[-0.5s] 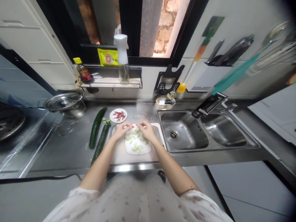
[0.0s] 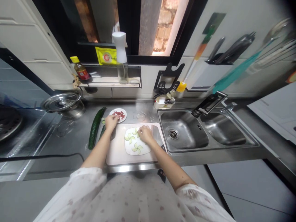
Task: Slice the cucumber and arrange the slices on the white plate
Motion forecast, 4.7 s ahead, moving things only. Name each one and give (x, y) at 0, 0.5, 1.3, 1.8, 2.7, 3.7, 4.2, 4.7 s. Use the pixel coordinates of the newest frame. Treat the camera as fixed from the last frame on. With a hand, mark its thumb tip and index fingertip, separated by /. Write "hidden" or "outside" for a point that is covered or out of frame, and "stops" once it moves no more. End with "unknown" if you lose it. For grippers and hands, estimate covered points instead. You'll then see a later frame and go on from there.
right hand: (139, 131)/(139, 132) (138, 131)/(139, 132) (139, 132)/(139, 132) (139, 131)/(140, 132) (138, 132)/(138, 132) (139, 131)/(139, 132) (144, 133)/(142, 133) (150, 139)/(147, 140)

